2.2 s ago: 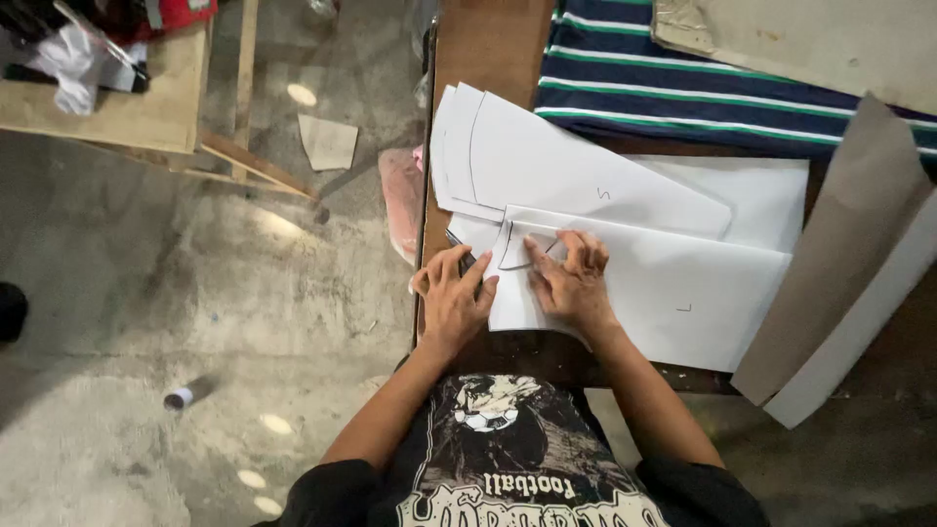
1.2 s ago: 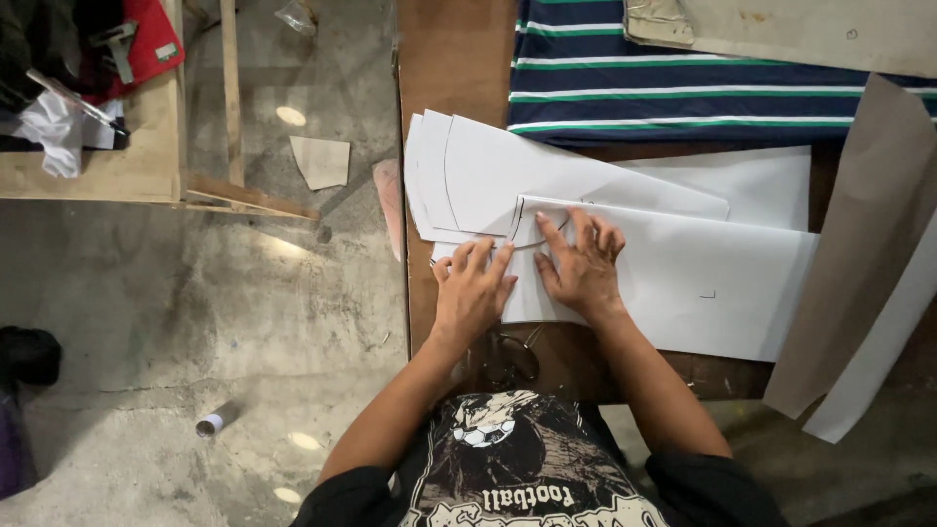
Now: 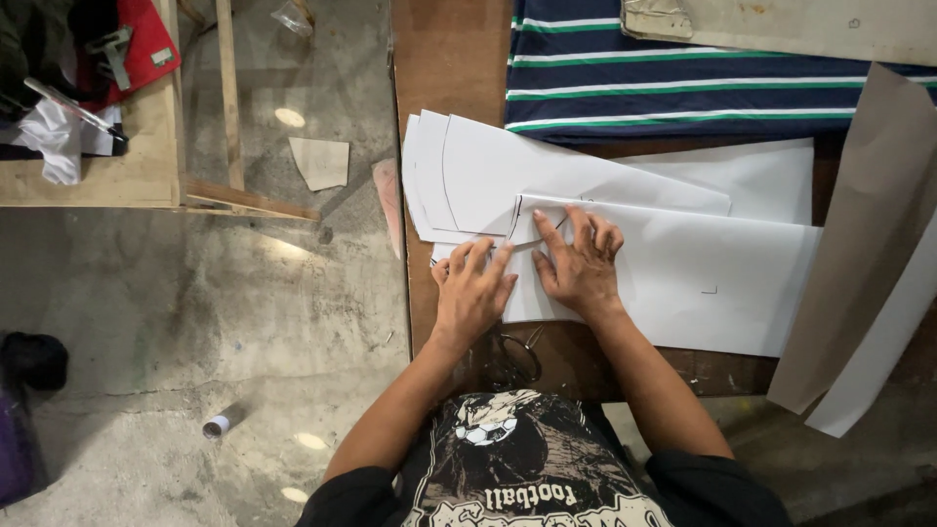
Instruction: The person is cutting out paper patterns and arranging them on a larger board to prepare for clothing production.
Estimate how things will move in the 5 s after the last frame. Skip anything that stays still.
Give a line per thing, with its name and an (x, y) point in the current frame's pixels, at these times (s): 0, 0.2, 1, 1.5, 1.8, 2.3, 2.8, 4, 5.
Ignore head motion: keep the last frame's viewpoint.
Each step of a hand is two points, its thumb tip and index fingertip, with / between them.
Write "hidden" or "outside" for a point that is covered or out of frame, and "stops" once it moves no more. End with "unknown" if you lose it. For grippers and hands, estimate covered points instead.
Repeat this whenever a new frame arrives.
small curved paper pattern piece: (539, 220) (538, 219) (537, 219) (538, 217) (538, 219) (526, 212) (480, 213) (481, 197) (489, 193)
large black-handled scissors: (508, 347) (508, 347) (508, 347) (508, 347) (508, 347) (508, 347) (508, 347) (547, 305) (539, 290)
left hand: (512, 280)/(508, 246) (512, 278)/(512, 247) (512, 277)/(510, 247) (512, 278)/(510, 245) (510, 277)/(509, 245) (512, 276)/(507, 242) (477, 226)/(480, 221) (499, 216)/(478, 190) (509, 210)/(490, 188)
right hand: (537, 253)/(536, 217) (536, 253)/(537, 217) (536, 255)/(536, 217) (535, 252)/(536, 216) (535, 253)/(537, 218) (545, 218)/(548, 199) (508, 316)/(524, 301) (542, 346)/(540, 338) (544, 331)/(539, 329)

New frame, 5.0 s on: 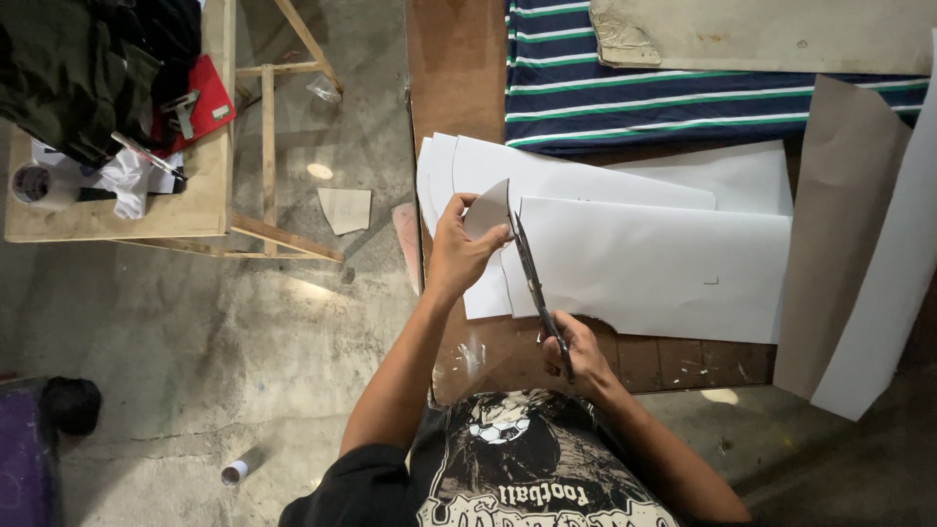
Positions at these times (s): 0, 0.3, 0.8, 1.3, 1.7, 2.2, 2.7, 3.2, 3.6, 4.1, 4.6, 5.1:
small curved paper pattern piece: (489, 211) (488, 209) (488, 207) (484, 206) (475, 207) (485, 241) (549, 251) (525, 216) (521, 209) stops
large black-handled scissors: (539, 297) (539, 298) (538, 294) (535, 293) (542, 303) (526, 329) (516, 326) stops
left hand: (507, 224)/(490, 207) (507, 224)/(488, 205) (506, 223)/(487, 204) (503, 222)/(485, 203) (490, 219)/(474, 204) (486, 244)/(482, 230) (549, 266)/(532, 250) (500, 265)/(503, 244) (497, 263)/(498, 234) (497, 264)/(498, 236) (497, 263)/(498, 236) (500, 273)/(500, 236)
right hand: (548, 338)/(545, 341) (541, 335)/(545, 341) (538, 340)/(544, 342) (533, 338)/(542, 343) (540, 351)/(547, 346) (560, 353)/(546, 328) (575, 242)/(574, 236) (538, 216)/(543, 197) (517, 232)/(529, 210) stops

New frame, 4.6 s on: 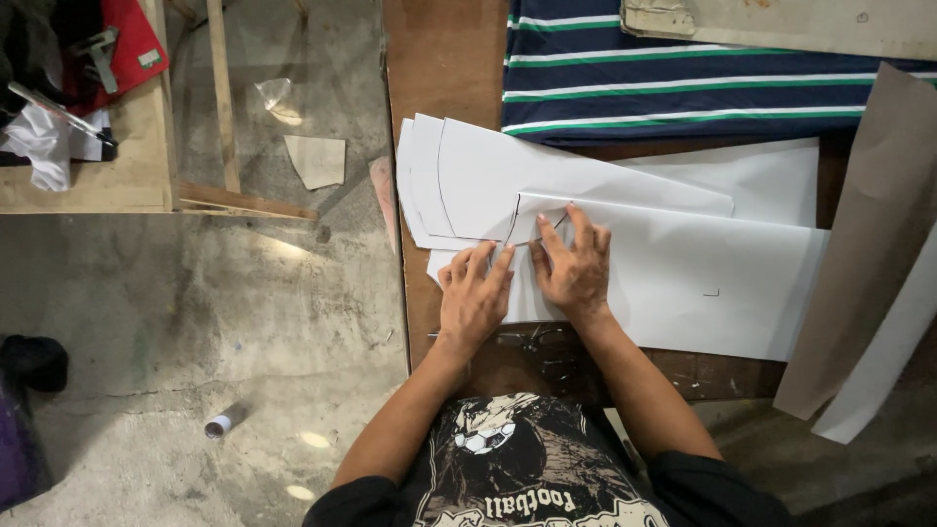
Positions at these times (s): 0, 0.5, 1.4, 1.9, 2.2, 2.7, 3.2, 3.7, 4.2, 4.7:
left hand: (508, 276)/(511, 247) (510, 285)/(512, 245) (515, 279)/(507, 239) (514, 257)/(504, 230) (515, 229)/(519, 191) (516, 229)/(519, 188) (510, 231)/(513, 190) (508, 239)/(509, 202) (498, 221)/(509, 185) (500, 209)/(511, 178)
right hand: (530, 243)/(544, 218) (536, 240)/(547, 214) (534, 236)/(545, 211) (534, 235)/(543, 211) (537, 237)/(542, 211) (540, 235)/(546, 210) (586, 243)/(587, 217) (541, 211)/(553, 187) stops

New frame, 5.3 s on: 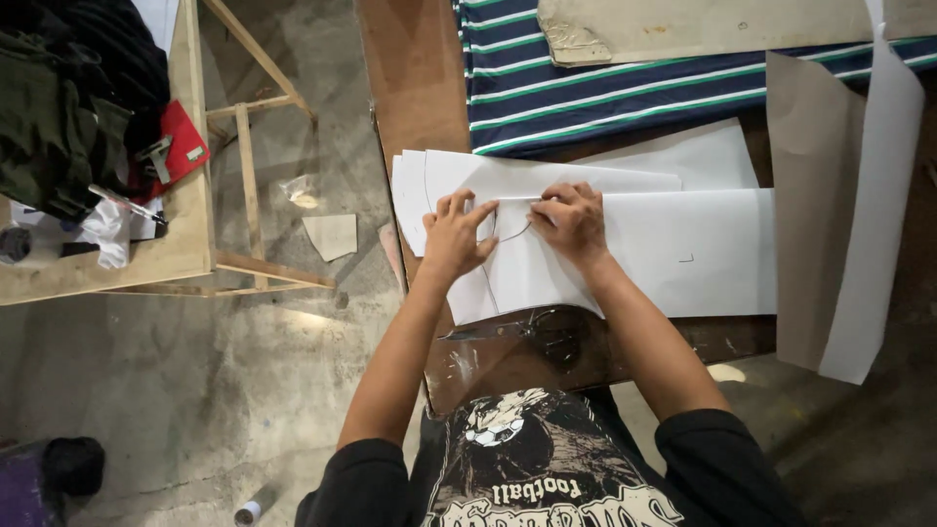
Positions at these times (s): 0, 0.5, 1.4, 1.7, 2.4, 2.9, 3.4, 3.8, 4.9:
left hand: (493, 241)/(495, 204) (486, 247)/(486, 206) (489, 252)/(494, 210) (492, 250)/(497, 208) (542, 274)/(516, 233) (542, 274)/(515, 234) (521, 243)/(510, 208) (510, 239)/(508, 204) (491, 228)/(506, 204)
right hand: (531, 214)/(535, 209) (527, 218)/(530, 208) (533, 222)/(535, 209) (533, 221)/(535, 208) (530, 217)/(535, 202) (532, 220)/(536, 204) (530, 226)/(530, 216) (531, 241)/(535, 209) (556, 169)/(550, 152)

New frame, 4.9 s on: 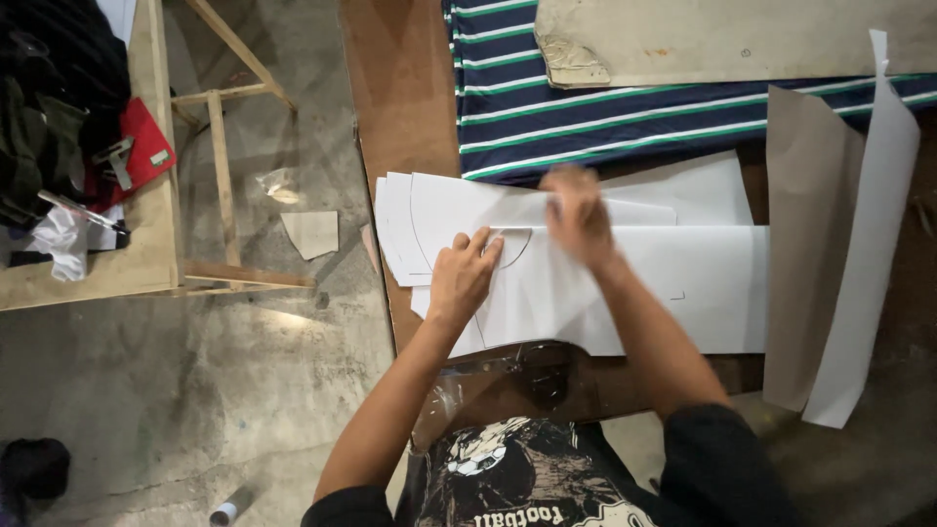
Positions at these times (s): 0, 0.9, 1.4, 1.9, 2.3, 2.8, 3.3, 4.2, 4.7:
left hand: (482, 264)/(498, 239) (470, 270)/(492, 244) (471, 268)/(493, 243) (475, 274)/(491, 244) (474, 269)/(490, 242) (471, 264)/(491, 235) (473, 262)/(490, 227) (447, 255)/(483, 229) (459, 274)/(482, 244)
right hand: (551, 203)/(545, 186) (541, 123)/(547, 79) (552, 113)/(546, 77) (587, 86)/(558, 83) (583, 99)/(555, 86) (556, 158)/(542, 145) (536, 260)/(516, 234) (538, 268)/(515, 250) (531, 274)/(509, 253)

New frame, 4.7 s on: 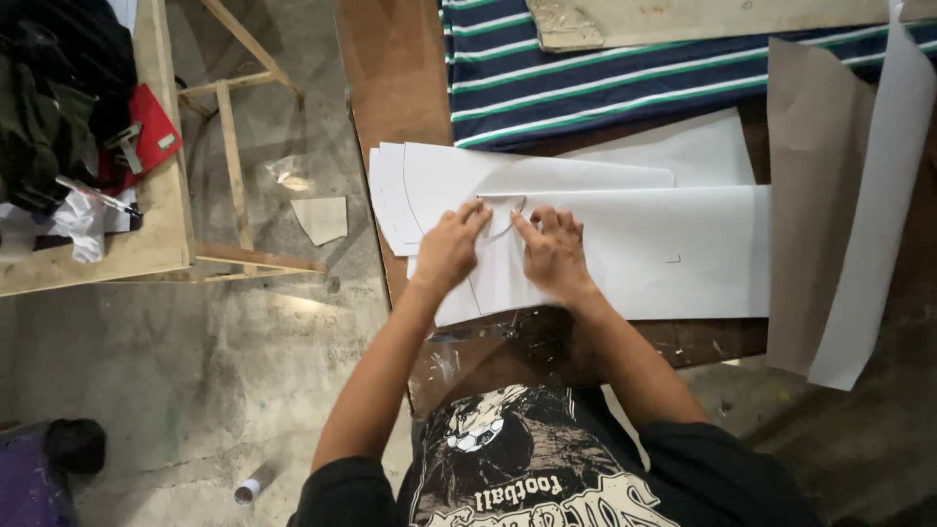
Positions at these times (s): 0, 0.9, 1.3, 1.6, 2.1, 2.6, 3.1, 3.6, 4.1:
left hand: (462, 238)/(485, 208) (466, 233)/(486, 214) (470, 227)/(485, 213) (467, 228)/(486, 214) (458, 233)/(487, 211) (458, 234)/(488, 212) (474, 237)/(484, 214) (481, 250)/(483, 208) (473, 224)/(487, 213)

